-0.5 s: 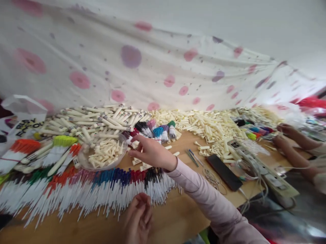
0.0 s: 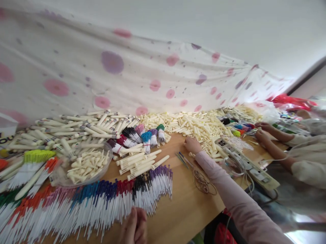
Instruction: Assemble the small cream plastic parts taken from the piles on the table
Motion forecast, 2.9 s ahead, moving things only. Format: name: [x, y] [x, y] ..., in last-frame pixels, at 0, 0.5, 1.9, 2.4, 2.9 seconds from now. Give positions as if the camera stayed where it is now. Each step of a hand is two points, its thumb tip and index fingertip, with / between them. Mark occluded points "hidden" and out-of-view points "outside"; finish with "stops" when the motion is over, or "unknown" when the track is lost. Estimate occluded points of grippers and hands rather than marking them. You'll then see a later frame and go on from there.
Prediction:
small cream plastic pen tip: [181, 157] [175, 175] [160, 202] [157, 203] [158, 199]
right hand: [181, 143]/[183, 139] [170, 179]/[167, 175] [163, 200]/[163, 211] [161, 204]/[162, 218] [161, 202]/[161, 219]

